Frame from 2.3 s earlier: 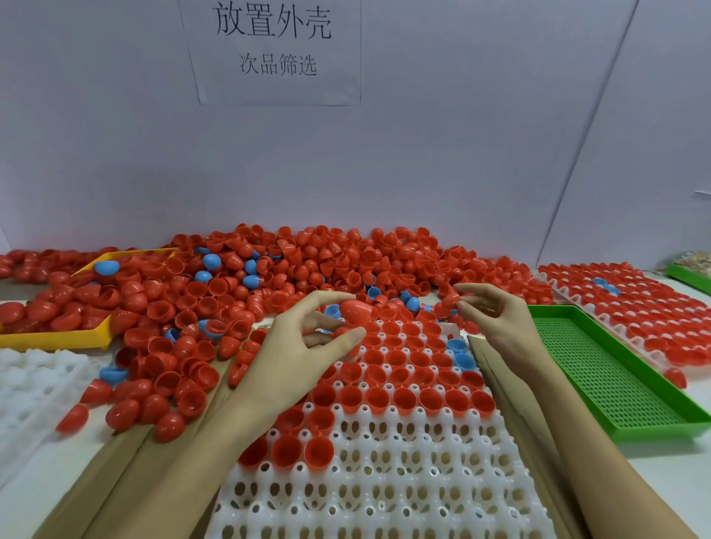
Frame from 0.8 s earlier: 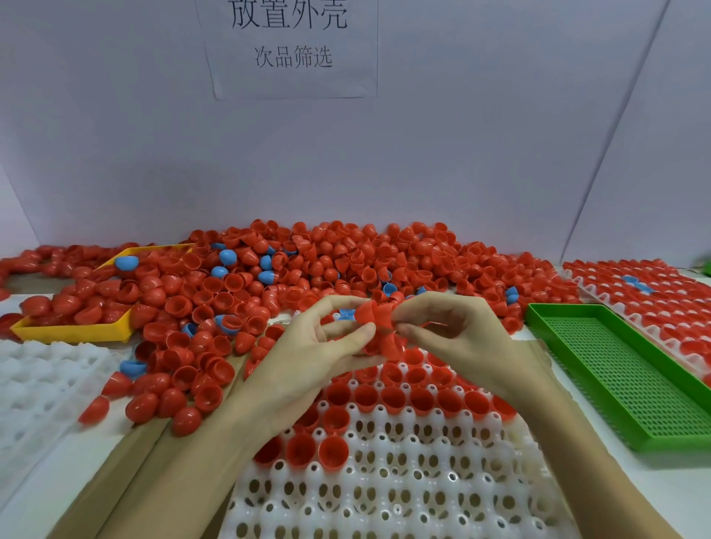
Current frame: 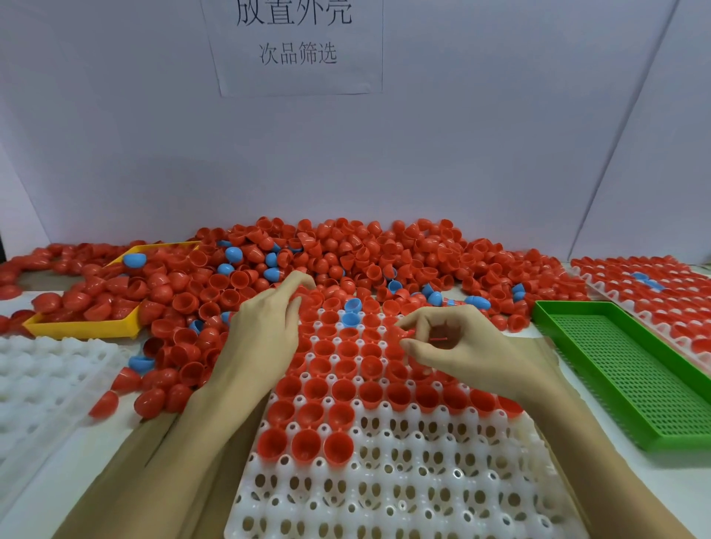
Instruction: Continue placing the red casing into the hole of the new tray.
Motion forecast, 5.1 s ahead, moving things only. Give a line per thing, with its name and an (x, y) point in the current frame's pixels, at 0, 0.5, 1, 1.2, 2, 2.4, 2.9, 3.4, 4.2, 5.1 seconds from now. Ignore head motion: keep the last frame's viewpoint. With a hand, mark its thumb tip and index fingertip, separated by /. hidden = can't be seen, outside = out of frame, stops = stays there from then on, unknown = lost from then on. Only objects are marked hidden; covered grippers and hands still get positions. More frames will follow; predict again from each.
red half shell: (375, 384) (377, 437) (371, 450) stops
red half shell: (379, 364) (368, 401) (371, 415) (371, 416) stops
red half shell: hidden hidden hidden hidden (369, 334) (418, 402) (405, 455) stops
red half shell: hidden hidden hidden hidden (384, 363) (398, 381) (402, 421) stops
left hand: (297, 296)/(313, 285) (304, 297)/(316, 300) (312, 303)/(324, 305) (324, 301)/(336, 306) (358, 288)/(385, 323) (309, 285)/(313, 292) (315, 312)/(311, 308) (306, 305)/(301, 292) (315, 275)/(333, 258) (311, 255)/(321, 252)
right hand: (402, 347)/(425, 362) (382, 423)/(376, 430) (371, 431)/(367, 423) (372, 427)/(365, 425) (396, 353)/(379, 340) (412, 384)/(407, 381) (399, 442)/(402, 430) (442, 311)/(450, 345) (474, 284)/(471, 321) (467, 287)/(466, 324)

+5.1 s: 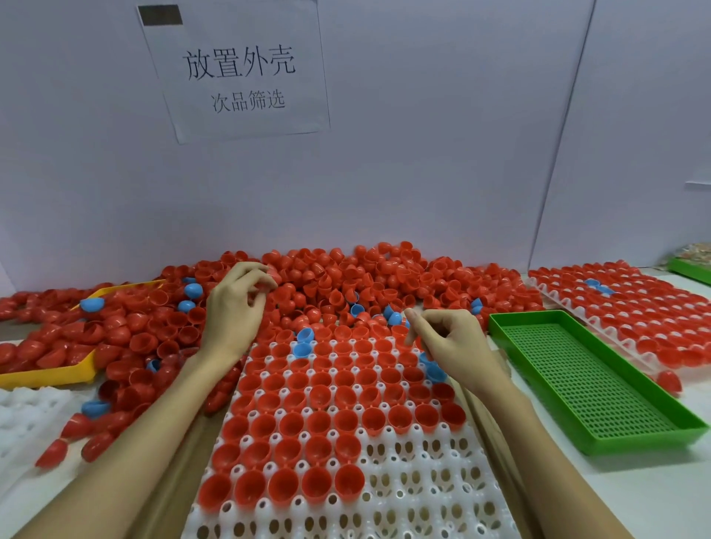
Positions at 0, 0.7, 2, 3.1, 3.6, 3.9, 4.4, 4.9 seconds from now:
red half shell: hidden hidden hidden (339, 398) (353, 425) (362, 443) (382, 481) (382, 481)
red half shell: hidden hidden hidden (373, 399) (401, 330) (403, 330) (355, 342) (340, 388)
red half shell: hidden hidden hidden (400, 421) (407, 352) (406, 353) (374, 358) (336, 365)
left hand: (264, 288)/(273, 285) (345, 337)/(346, 330) (274, 351)/(280, 337) (311, 402)/(334, 401) unknown
right hand: (408, 308)/(409, 344) (357, 344)/(358, 319) (391, 345)/(368, 334) (376, 391)/(371, 392) (403, 326)/(407, 329) (403, 325)/(399, 319) (370, 343)/(367, 354) (356, 346)/(345, 375)

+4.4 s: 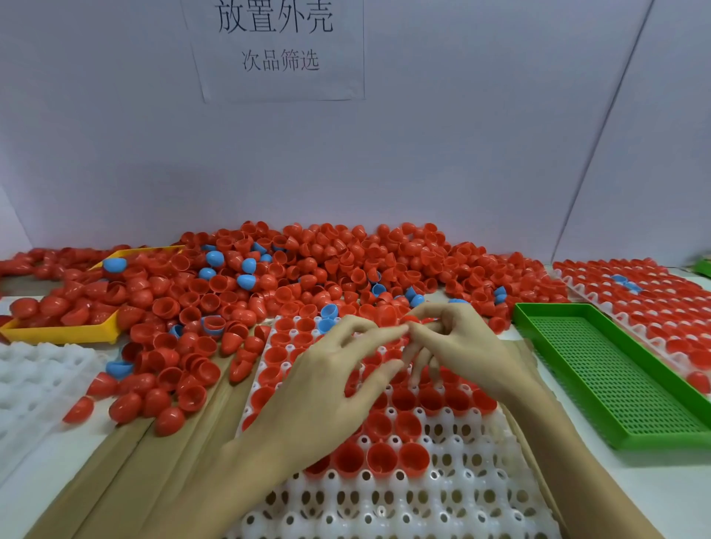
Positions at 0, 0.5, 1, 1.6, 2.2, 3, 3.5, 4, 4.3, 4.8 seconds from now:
red half shell: (389, 320) (372, 366) (424, 455) (447, 459) stops
red half shell: (404, 338) (367, 342) (433, 418) (440, 422) stops
left hand: (400, 364)/(411, 326) (366, 359)/(368, 355) (456, 430)/(445, 415) (466, 451)/(447, 436) (312, 280)/(310, 270) (293, 279)/(305, 267) (329, 295)/(328, 279) (357, 340)/(364, 322) (371, 352)/(366, 320) (351, 328)/(363, 343)
right hand: (403, 322)/(399, 333) (395, 324)/(379, 353) (445, 288)/(426, 314) (440, 294)/(423, 320) (459, 281)/(439, 304) (461, 283)/(443, 306) (466, 279)/(446, 302) (385, 335)/(372, 311) (391, 325)/(380, 322) (389, 331)/(376, 314)

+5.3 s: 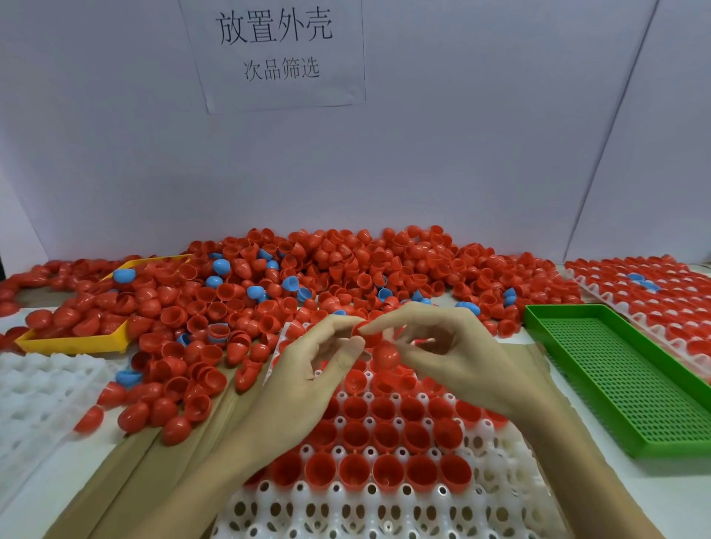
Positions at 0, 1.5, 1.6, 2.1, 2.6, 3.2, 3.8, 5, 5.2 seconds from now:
red half shell: hidden hidden hidden hidden (369, 343) (424, 398) (497, 471) (488, 471) (488, 471)
red half shell: hidden hidden hidden hidden (395, 344) (440, 383) (496, 432) (476, 436) (476, 436)
left hand: (360, 342)/(374, 325) (295, 325)/(306, 305) (302, 317)/(310, 303) (386, 359)/(388, 360) (360, 335)/(369, 329) (389, 348)/(383, 337) (511, 471)/(506, 442) (478, 495)/(486, 454) (478, 486)/(506, 442)
right hand: (393, 343)/(370, 332) (457, 314)/(432, 319) (457, 313)/(432, 318) (446, 312)/(425, 311) (401, 338)/(396, 341) (392, 355)/(386, 338) (443, 302)/(428, 305) (457, 302)/(444, 301) (462, 304)/(450, 302)

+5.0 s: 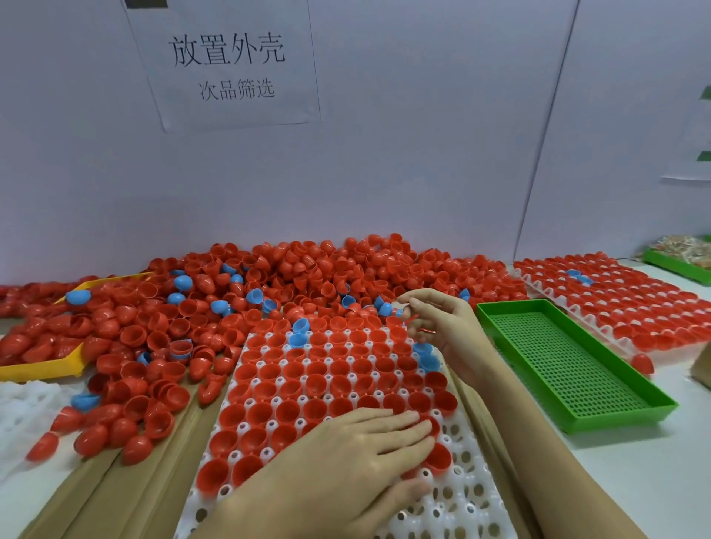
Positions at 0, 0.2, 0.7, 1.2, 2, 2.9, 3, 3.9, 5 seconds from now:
red half shell: hidden hidden hidden hidden (349, 318) (343, 331) (327, 338) (334, 342) (471, 457)
left hand: (422, 476)/(434, 441) (420, 466)/(448, 426) (303, 301)/(313, 290) (295, 310)/(299, 305) (337, 332)/(339, 323) (339, 349)/(332, 311) (335, 345)/(333, 314) (335, 334)/(336, 332) (479, 428)/(456, 418)
right hand: (409, 304)/(397, 304) (414, 306)/(402, 304) (413, 306)/(401, 305) (413, 305)/(400, 304) (368, 324)/(359, 280) (372, 315)/(371, 272) (389, 295)/(396, 254) (357, 334)/(341, 319) (418, 307)/(401, 303)

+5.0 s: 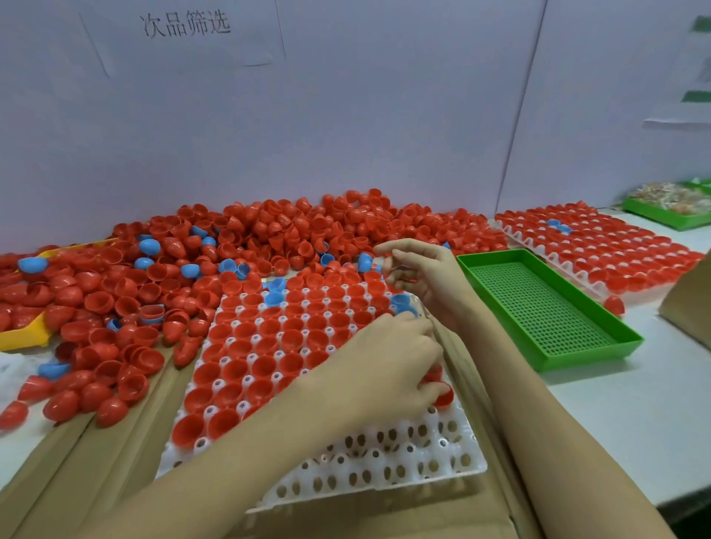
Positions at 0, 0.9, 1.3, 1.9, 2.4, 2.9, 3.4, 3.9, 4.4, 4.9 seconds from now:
red half shell: (441, 395) (412, 369) stops
red half shell: (432, 372) (405, 348) (405, 348) (405, 348) (405, 348) (405, 348) (405, 348) (405, 348) (405, 348) hidden
red half shell: hidden hidden hidden hidden hidden (235, 274) (324, 293) (327, 288) (323, 293) (281, 314)
red half shell: hidden hidden hidden hidden hidden (212, 277) (291, 302) (91, 278) (178, 306) (277, 338)
left hand: (452, 370)/(431, 363) (226, 298)/(222, 303) (211, 294)/(222, 292) (185, 317)/(189, 299) (177, 300)/(177, 286) (224, 287)/(216, 255) (295, 309)/(293, 288) (109, 272)/(88, 249) (286, 303)/(299, 295) (275, 335)/(270, 318)
right hand: (395, 258)/(378, 256) (401, 261)/(407, 276) (405, 255)/(399, 267) (417, 249)/(408, 259) (414, 248)/(406, 255) (376, 249)/(361, 245) (309, 312)/(301, 292) (312, 307)/(304, 288) (307, 309)/(309, 289) (299, 343)/(280, 310)

